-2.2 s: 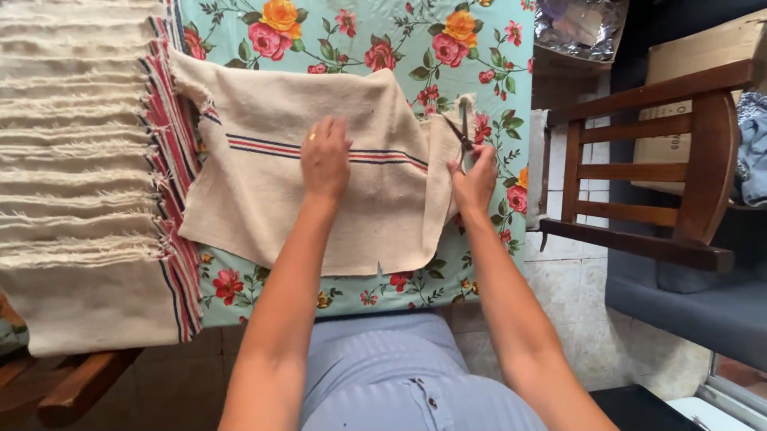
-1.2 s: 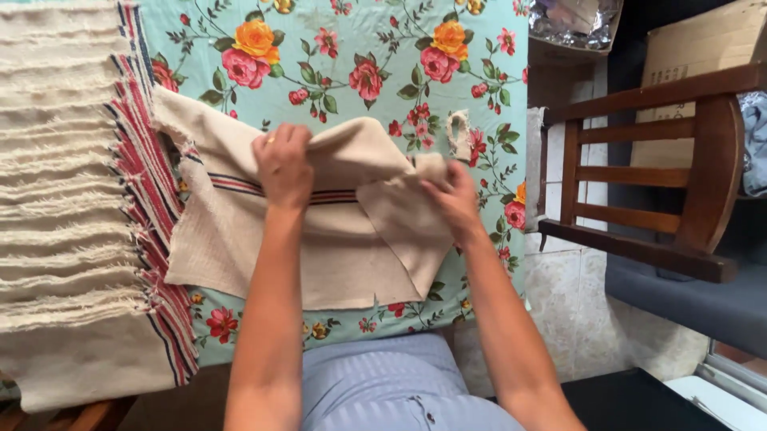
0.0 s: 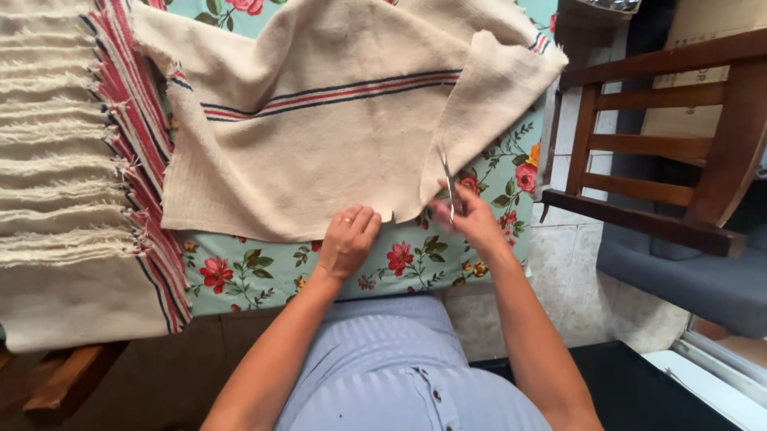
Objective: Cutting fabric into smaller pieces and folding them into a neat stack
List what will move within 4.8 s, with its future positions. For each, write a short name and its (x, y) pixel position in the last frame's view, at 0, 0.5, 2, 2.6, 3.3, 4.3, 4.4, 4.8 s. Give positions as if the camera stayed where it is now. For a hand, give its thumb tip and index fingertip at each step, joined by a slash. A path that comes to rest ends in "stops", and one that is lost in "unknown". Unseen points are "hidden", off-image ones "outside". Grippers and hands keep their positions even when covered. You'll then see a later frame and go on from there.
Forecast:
metal scissors: (449, 189) (445, 245) (400, 234) (400, 228) (401, 229) (400, 221) stops
left hand: (377, 220)/(378, 216) (377, 224)/(378, 223) (383, 226)/(386, 222) (385, 227)/(388, 223) (385, 228)/(390, 225) (389, 235)/(389, 229) stops
right hand: (434, 208)/(439, 181) (428, 264)/(437, 253) (395, 255)/(396, 265) (392, 251)/(397, 260) (393, 253)/(397, 261) (386, 246)/(393, 254) stops

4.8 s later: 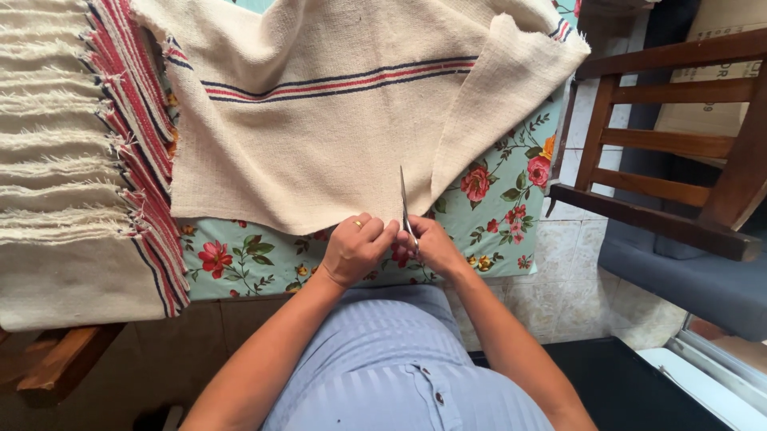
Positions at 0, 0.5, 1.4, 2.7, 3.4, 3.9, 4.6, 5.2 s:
metal scissors: (405, 210) (404, 208) (403, 206) (399, 204) (401, 200) (401, 194) (404, 200) (399, 186)
left hand: (392, 228)/(395, 222) (390, 229)/(393, 222) (392, 212)/(392, 207) (392, 218)/(387, 214) (389, 218)/(388, 216) (387, 223)/(389, 220) (381, 178)/(386, 171) (384, 178)/(386, 177)
right hand: (386, 233)/(399, 242) (385, 233)/(398, 244) (391, 226)/(396, 239) (383, 230)/(394, 241) (385, 224)/(396, 239) (384, 219)/(396, 234) (397, 226)/(395, 233) (386, 211)/(392, 225)

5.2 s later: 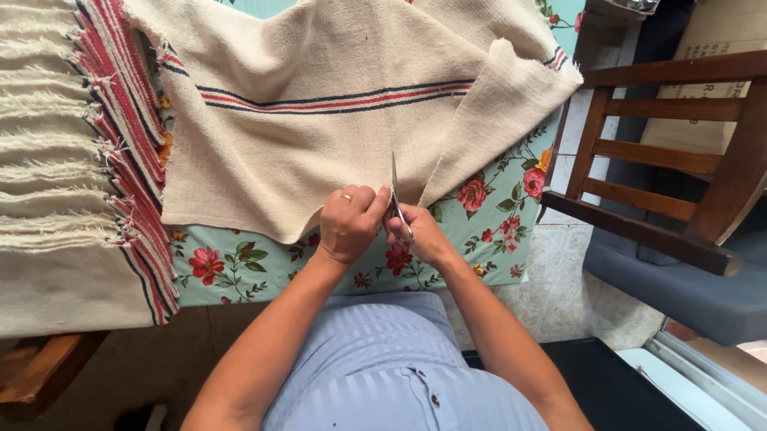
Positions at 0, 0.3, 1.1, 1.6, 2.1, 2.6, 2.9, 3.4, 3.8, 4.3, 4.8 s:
metal scissors: (397, 196) (396, 199) (396, 196) (397, 188) (398, 187) (399, 185) (398, 178) (400, 188) (399, 189) (395, 182) (394, 181)
left hand: (383, 190)/(385, 189) (384, 194)/(383, 191) (383, 202)/(383, 196) (386, 205)/(384, 201) (387, 207)/(384, 204) (383, 209)/(382, 207) (384, 211)/(382, 209) (363, 194)/(369, 190) (375, 175)/(381, 169) (386, 181)/(384, 176) (381, 183)/(383, 180)
right hand: (384, 222)/(388, 235) (380, 224)/(390, 239) (379, 223)/(390, 237) (382, 210)/(390, 226) (381, 209)/(391, 225) (382, 209)/(393, 224) (380, 202)/(390, 217) (387, 210)/(387, 217) (390, 211)/(390, 223) (383, 202)/(387, 220) (380, 201)/(387, 219)

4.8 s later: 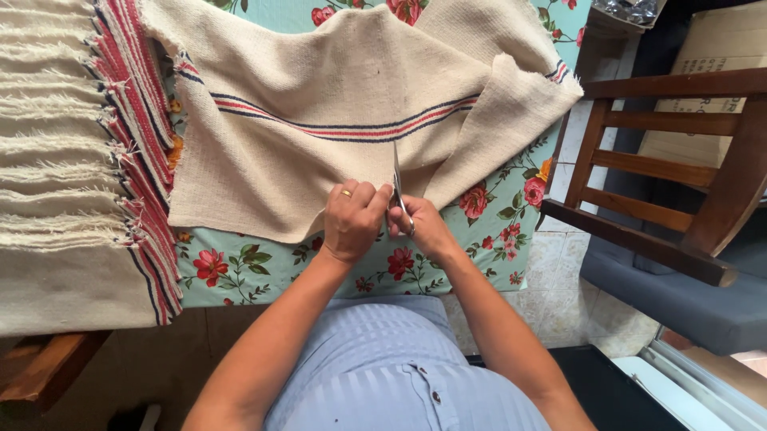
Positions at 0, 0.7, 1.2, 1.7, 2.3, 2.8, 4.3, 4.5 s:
left hand: (386, 190)/(387, 187) (390, 197)/(389, 197) (387, 200)/(385, 200) (381, 195)/(382, 193) (374, 165)/(380, 155) (380, 170)/(387, 163) (390, 163)/(378, 142) (385, 159)/(382, 146)

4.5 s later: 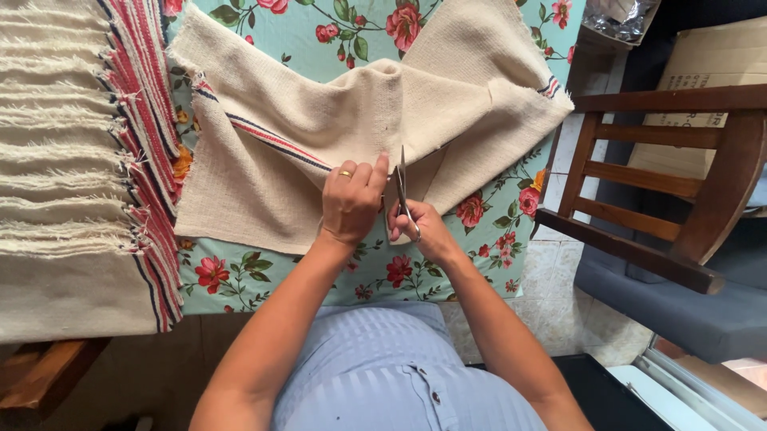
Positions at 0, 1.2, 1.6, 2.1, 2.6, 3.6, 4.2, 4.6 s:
left hand: (385, 170)/(383, 156) (380, 178)/(384, 170) (381, 169)/(383, 160) (387, 182)/(389, 176) (388, 181)/(388, 179) (386, 186)/(387, 180) (378, 180)/(385, 171) (381, 186)/(388, 177)

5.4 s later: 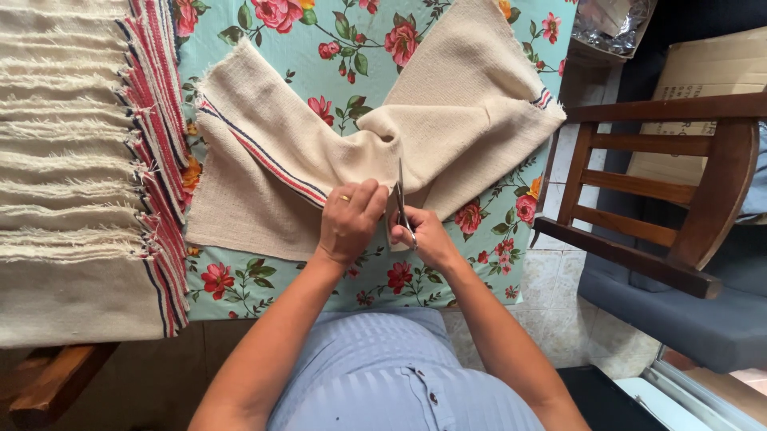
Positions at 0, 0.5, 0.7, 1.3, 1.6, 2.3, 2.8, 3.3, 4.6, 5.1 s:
beige cloth with red and navy stripe: (364, 168) (372, 171) (379, 169) (376, 166) (380, 166) (364, 172) (357, 174) (353, 177) (347, 177) (345, 178)
metal scissors: (401, 202) (408, 207) (409, 208) (413, 213) (416, 223) (394, 220) (384, 204) stops
left hand: (385, 194)/(384, 190) (377, 137)/(355, 143) (378, 182)/(361, 171) (361, 172)/(360, 161) (364, 116)/(373, 107) (363, 202)/(360, 208) (371, 208)/(368, 204) (372, 209)/(369, 205) (364, 196)/(364, 195) (364, 197)/(363, 196)
right hand: (386, 229)/(390, 232) (394, 232)/(404, 236) (394, 237)/(404, 237) (399, 236)/(404, 233) (399, 245)/(403, 248) (393, 247)/(403, 258) (377, 220)/(389, 232) (378, 223)/(395, 232) stops

